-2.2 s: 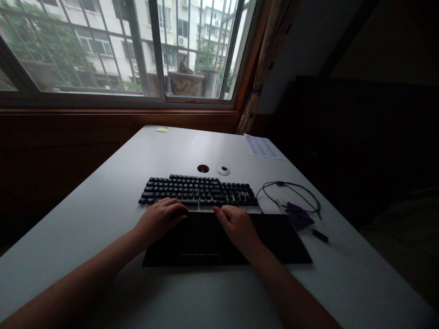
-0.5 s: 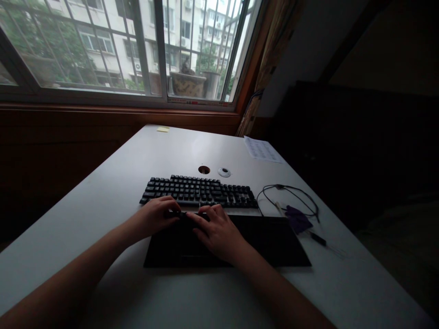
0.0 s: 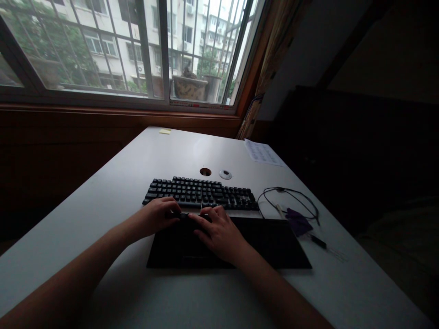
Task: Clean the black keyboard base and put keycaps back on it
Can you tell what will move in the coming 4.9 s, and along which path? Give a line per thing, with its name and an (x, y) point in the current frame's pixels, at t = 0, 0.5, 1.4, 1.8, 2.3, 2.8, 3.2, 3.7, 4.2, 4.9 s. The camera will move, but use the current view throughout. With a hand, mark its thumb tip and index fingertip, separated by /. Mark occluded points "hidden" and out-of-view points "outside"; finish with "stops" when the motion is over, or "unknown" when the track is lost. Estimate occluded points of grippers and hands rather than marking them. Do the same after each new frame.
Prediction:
left hand: (177, 218)/(179, 216) (167, 217)/(169, 217) (162, 218)/(171, 218) (160, 217)/(168, 218) (161, 217)/(167, 217) (161, 217)/(167, 217) (162, 218)/(168, 217) (162, 218)/(168, 216) (162, 217)/(161, 217) (164, 216)/(163, 214)

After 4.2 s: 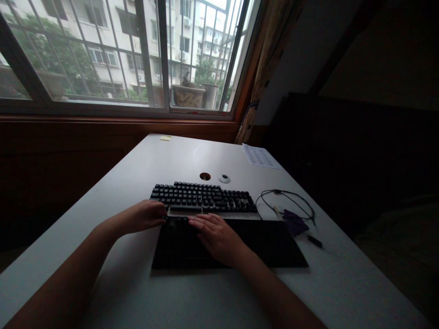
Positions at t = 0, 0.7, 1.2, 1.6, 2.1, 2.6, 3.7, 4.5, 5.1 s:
left hand: (165, 221)/(164, 220) (167, 219)/(165, 218) (167, 220)/(165, 219) (167, 220)/(166, 219) (167, 220)/(165, 219) (166, 220)/(166, 218) (170, 222)/(182, 218) (168, 216)/(175, 214) (167, 188)/(168, 189)
right hand: (200, 235)/(188, 223) (200, 233)/(188, 223) (199, 234)/(189, 222) (198, 235)/(188, 224) (189, 236)/(181, 219) (193, 230)/(183, 221) (204, 224)/(190, 219) (195, 232)/(183, 223) (196, 232)/(183, 224)

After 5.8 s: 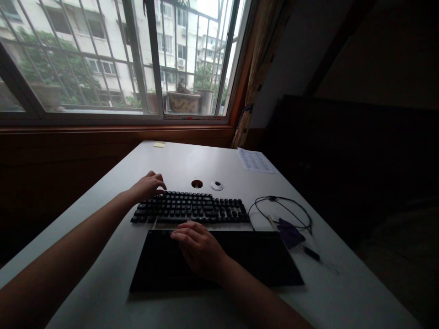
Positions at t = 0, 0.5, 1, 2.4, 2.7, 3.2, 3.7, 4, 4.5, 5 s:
black keycap: (165, 193) (161, 191) hidden (186, 231) (186, 233) (183, 231) (183, 231) (183, 232) (179, 233) (179, 233)
left hand: (166, 193)/(165, 191) (162, 190)/(161, 190) (173, 215)/(173, 213) (178, 233)/(182, 231) (178, 233)/(182, 231) (177, 232)/(183, 230) (178, 234)/(183, 232) (179, 235)/(184, 231) (175, 237)/(179, 230) (172, 235)/(176, 232)
right hand: (182, 245)/(170, 239) (185, 239)/(176, 230) (207, 218)/(202, 214) (194, 230)/(187, 231) (191, 237)/(186, 241) (203, 222)/(196, 224) (203, 221)/(197, 223) (203, 222)/(196, 223) (195, 234)/(184, 232) (189, 237)/(182, 236)

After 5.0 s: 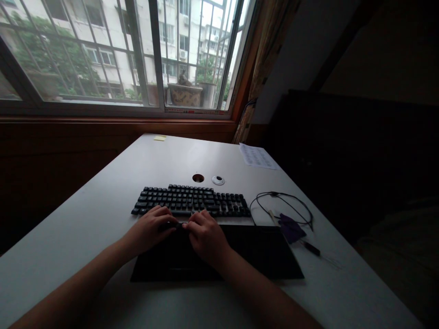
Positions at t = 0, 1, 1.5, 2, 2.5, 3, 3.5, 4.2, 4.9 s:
left hand: (173, 227)/(177, 225) (160, 227)/(164, 226) (147, 226)/(150, 225) stops
right hand: (190, 230)/(183, 229) (191, 231)/(181, 220) (192, 233)/(181, 228) (185, 237)/(172, 229) (186, 237)/(171, 231) (188, 236)/(175, 226) (191, 234)/(176, 223) (195, 233)/(182, 229) (193, 234)/(179, 228)

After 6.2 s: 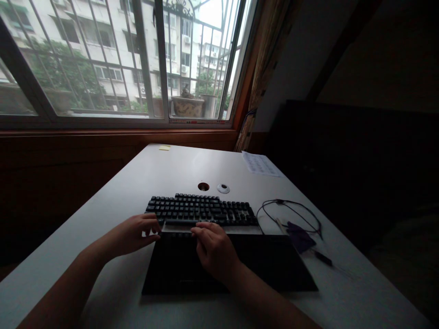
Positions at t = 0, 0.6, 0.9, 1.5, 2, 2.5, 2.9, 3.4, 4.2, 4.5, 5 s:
black keycap: (178, 195) (178, 195) (178, 195) (178, 195) (178, 195) (178, 195) (178, 195) (176, 195) (173, 189) (188, 212) (199, 232)
left hand: (156, 235)/(160, 236) (156, 235)/(162, 236) (157, 234)/(162, 235) (157, 235)/(162, 235) (157, 235)/(162, 236) (159, 228)/(159, 231) (169, 195)/(169, 196) (179, 196)/(178, 193) (177, 189)/(173, 189) (188, 213)/(189, 212) (197, 235)/(202, 234)
right hand: (201, 241)/(189, 233) (199, 242)/(189, 237) (194, 247)/(185, 238) (187, 253)/(178, 242) (185, 256)/(175, 244) (186, 253)/(174, 244) (189, 253)/(176, 241) (199, 245)/(188, 240) (213, 228)/(206, 222) (228, 217)/(224, 211) (233, 215)/(229, 212)

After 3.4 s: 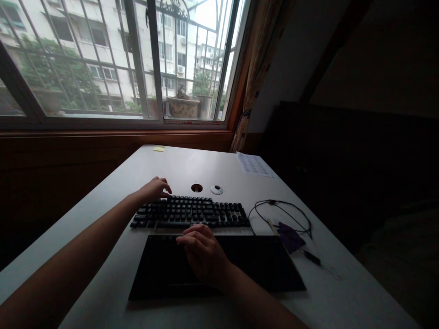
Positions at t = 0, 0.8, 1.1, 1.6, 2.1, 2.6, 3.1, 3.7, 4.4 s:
black keycap: (169, 196) (165, 191) (179, 215) (190, 235) (190, 237) (186, 238) stops
left hand: (172, 197)/(170, 195) (169, 191)/(166, 191) (179, 215)/(180, 214) (188, 237)/(193, 237) (189, 239)/(192, 238) (175, 238)/(182, 231) (156, 240)/(160, 237) (147, 240)/(152, 238) (147, 241)/(150, 238)
right hand: (188, 248)/(176, 244) (202, 230)/(195, 224) (218, 219)/(214, 213) (223, 217)/(219, 214) (222, 217)/(218, 213) (220, 218)/(216, 214) (211, 221)/(205, 220) (196, 258)/(188, 238) (195, 258)/(188, 240)

